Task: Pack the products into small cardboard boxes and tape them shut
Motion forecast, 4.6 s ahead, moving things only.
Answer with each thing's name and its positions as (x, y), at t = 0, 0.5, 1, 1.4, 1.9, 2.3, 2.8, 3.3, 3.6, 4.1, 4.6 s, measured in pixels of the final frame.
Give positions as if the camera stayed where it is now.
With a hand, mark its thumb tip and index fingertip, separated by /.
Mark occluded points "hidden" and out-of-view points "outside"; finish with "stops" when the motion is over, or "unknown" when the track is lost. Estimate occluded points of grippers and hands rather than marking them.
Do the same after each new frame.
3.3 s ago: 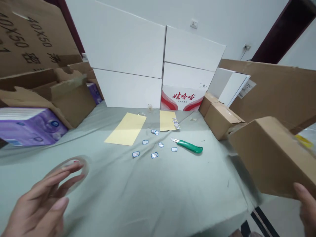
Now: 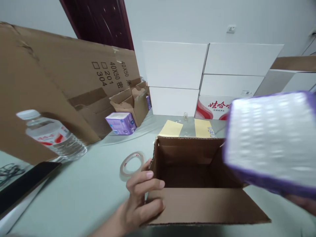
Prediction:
small cardboard box: hidden hidden (203, 184) (206, 177) (200, 170) (198, 179) stops
clear tape roll: (132, 165) (132, 165) (132, 165) (132, 165) (132, 165) (134, 166) (139, 158) (182, 149) (183, 149) (202, 143) (189, 140)

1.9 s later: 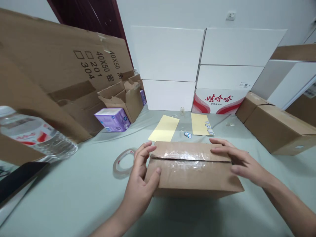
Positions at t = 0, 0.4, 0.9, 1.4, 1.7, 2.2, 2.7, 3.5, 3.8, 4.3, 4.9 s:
small cardboard box: (194, 168) (191, 178) stops
clear tape roll: (125, 163) (127, 164) (129, 157) (176, 146) (176, 146) (197, 140) (183, 137) (178, 141) (184, 142) (186, 145) (177, 144)
left hand: (158, 162)/(154, 147) (118, 181)/(130, 164) (133, 164)/(135, 162) (179, 162)/(190, 153) (179, 163)/(190, 155) (176, 161)/(177, 165) (174, 135)/(176, 138) (171, 135)/(169, 140) (179, 136)/(177, 138) (182, 139)/(179, 140) (175, 143)/(173, 141)
right hand: (228, 164)/(213, 152) (221, 164)/(212, 153) (221, 163)/(211, 153) (203, 168)/(203, 155) (197, 152)/(199, 155) (217, 137)/(222, 142) (207, 157)/(206, 165) (207, 160)/(202, 169) (206, 161)/(201, 171) (204, 183)/(194, 171) (190, 210)/(184, 164)

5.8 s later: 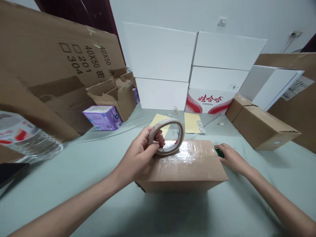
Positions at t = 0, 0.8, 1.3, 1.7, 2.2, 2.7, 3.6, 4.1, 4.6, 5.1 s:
small cardboard box: (182, 166) (182, 166) (182, 166) (182, 166) (182, 166) (182, 166) (162, 172) (162, 177) (161, 181) (158, 181)
clear tape roll: (166, 138) (169, 138) (173, 137) (171, 137) (122, 144) (126, 158) stops
green utility knife: (219, 152) (200, 145) (196, 146) (192, 147) (214, 142) (220, 155) (228, 154) stops
blue and white sticker: hidden hidden hidden hidden hidden hidden (191, 173) (200, 178) (192, 141) hidden
left hand: (162, 141)/(162, 138) (159, 138)/(161, 136) (159, 132)/(163, 132) (160, 130)/(163, 135) (121, 137)/(118, 135) (128, 149)/(132, 138) (123, 151)/(132, 148) (125, 153)/(133, 149) (128, 144)/(134, 143) (127, 142)/(132, 141)
right hand: (214, 153)/(213, 149) (211, 145)/(197, 138) (206, 145)/(195, 142) (201, 146)/(190, 141) (216, 145)/(213, 141) (212, 157)/(207, 145) (205, 173)/(202, 156) (214, 180)/(204, 183) (188, 142)/(188, 137) (198, 149)/(199, 146)

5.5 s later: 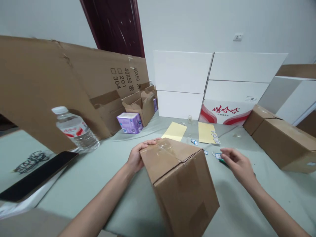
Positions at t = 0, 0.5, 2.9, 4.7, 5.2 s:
small cardboard box: (139, 107) (139, 107) (139, 107) (148, 114) (206, 185)
purple tissue pack: (130, 122) (130, 122) (130, 122) (225, 158) (219, 168)
blue and white sticker: (218, 156) (194, 193) hidden hidden hidden
left hand: (150, 144)/(155, 144) (150, 147)/(156, 146) (140, 131)/(123, 120) (132, 111)/(127, 118) (167, 177)/(173, 179)
right hand: (221, 154)/(219, 153) (198, 188)/(205, 162) unknown

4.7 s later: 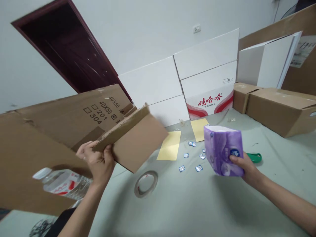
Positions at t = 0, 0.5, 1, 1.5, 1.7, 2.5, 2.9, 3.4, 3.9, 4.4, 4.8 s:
small cardboard box: (132, 140) (204, 196) (205, 199) (199, 187) (201, 186) (214, 185) (211, 185) (193, 198) stops
purple tissue pack: (224, 151) (218, 166) (209, 191) hidden hidden hidden hidden hidden hidden hidden hidden
clear tape roll: (146, 184) (146, 184) (146, 184) (146, 184) (146, 184) (142, 180) (167, 162) (183, 162) (189, 163) (183, 160) (175, 160)
left hand: (113, 145)/(111, 154) (165, 203)/(172, 202) (165, 205)/(168, 208) (160, 195)/(157, 182) (159, 191)/(162, 176) (142, 189)/(146, 189) (164, 183)/(170, 172) (189, 183)/(196, 174) (187, 182)/(183, 164) (172, 159)/(176, 160) (162, 154)/(165, 156)

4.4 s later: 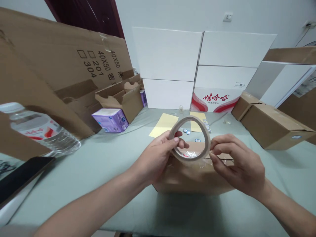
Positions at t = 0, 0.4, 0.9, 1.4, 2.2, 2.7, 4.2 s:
clear tape roll: (190, 140) (183, 137) (188, 134) (187, 137) (188, 137) (188, 137) (138, 153)
green utility knife: (237, 153) (237, 153) (237, 153) (237, 153) (237, 153) (237, 153) (213, 144)
left hand: (185, 134)/(183, 137) (177, 126)/(176, 130) (180, 119)/(186, 126) (189, 128)/(177, 137) (189, 132)/(181, 137) (181, 130)/(182, 135) (138, 142)/(136, 147)
right hand: (213, 151)/(214, 158) (220, 146)/(220, 152) (215, 155)/(212, 162) (213, 163)/(206, 165) (197, 194)/(192, 159) (223, 147)/(221, 142) (219, 149)/(215, 147)

